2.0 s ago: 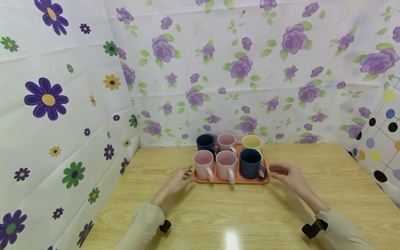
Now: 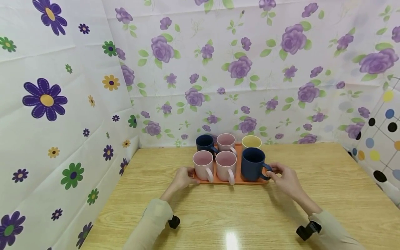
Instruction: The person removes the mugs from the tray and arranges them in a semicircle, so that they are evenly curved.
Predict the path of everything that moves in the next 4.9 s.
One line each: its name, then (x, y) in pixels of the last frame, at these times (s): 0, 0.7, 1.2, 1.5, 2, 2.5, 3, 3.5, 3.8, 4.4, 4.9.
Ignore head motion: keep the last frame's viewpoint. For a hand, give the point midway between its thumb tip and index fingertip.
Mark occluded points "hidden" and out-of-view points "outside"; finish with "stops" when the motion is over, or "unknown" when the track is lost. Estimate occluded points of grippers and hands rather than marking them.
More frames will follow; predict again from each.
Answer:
dark blue mug: (253, 165) (252, 165) (247, 167) (239, 173) (228, 188) (213, 207) (198, 228) (184, 239) (182, 243) stops
right hand: (262, 168) (263, 169) (260, 172) (254, 176) (242, 189) (228, 204) (214, 221) (203, 238) (204, 238) (222, 184) (227, 174)

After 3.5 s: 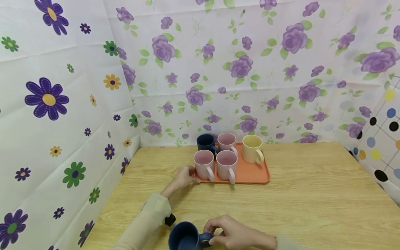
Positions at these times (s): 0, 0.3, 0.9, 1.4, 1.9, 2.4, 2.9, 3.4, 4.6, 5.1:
pink mug: (227, 165) (227, 165) (227, 165) (228, 165) (228, 165) (228, 165) (230, 165) (232, 165) (223, 179) (212, 193)
right hand: (204, 236) (205, 237) (223, 183) (228, 173) (225, 175) (227, 174) (233, 171) (237, 170) (233, 183) (224, 194)

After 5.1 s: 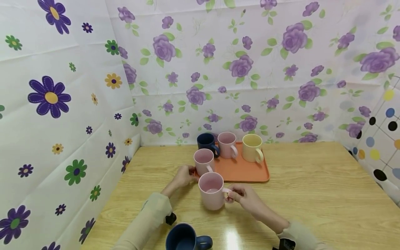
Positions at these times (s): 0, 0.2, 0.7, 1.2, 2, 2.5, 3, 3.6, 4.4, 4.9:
pink mug: (212, 191) (208, 196) (201, 207) (201, 209) stops
pink mug: (204, 162) (204, 162) (204, 162) (204, 162) (204, 162) (204, 162) (204, 163) (204, 164) (209, 165) (212, 177)
right hand: (224, 192) (219, 196) (214, 207) (213, 213) (212, 200) (212, 174) (207, 171) (208, 171) (216, 173) (221, 182)

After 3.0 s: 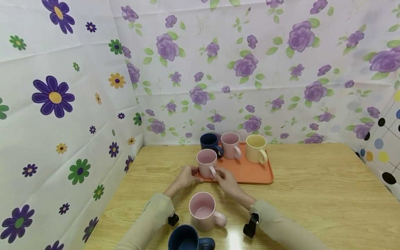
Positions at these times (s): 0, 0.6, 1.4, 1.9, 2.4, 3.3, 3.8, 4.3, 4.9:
pink mug: (208, 163) (207, 164) (212, 166) (215, 177) (219, 186) (222, 189) stops
right hand: (210, 171) (211, 172) (219, 174) (224, 183) (229, 193) (232, 199) (236, 188) (252, 165) (264, 156)

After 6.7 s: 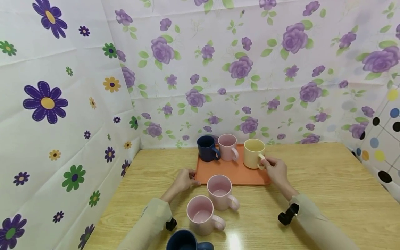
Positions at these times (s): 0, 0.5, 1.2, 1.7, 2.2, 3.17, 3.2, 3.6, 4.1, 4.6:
pale yellow mug: (254, 153) (254, 157) (252, 166) (250, 175) (248, 184) (249, 191) stops
right hand: (257, 158) (260, 163) (259, 170) (259, 178) (260, 187) (258, 199) (258, 199) (258, 199) (260, 192) (257, 175)

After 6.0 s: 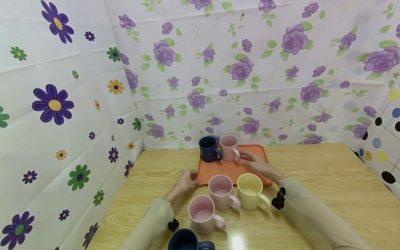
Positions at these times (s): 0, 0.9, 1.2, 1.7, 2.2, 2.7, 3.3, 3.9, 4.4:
pink mug: (229, 148) (236, 154) (240, 157) (251, 156) (260, 162) (273, 172) (283, 192) (285, 202) (285, 202)
right hand: (238, 155) (242, 159) (248, 159) (257, 158) (268, 166) (283, 177) (295, 194) (296, 209) (292, 213)

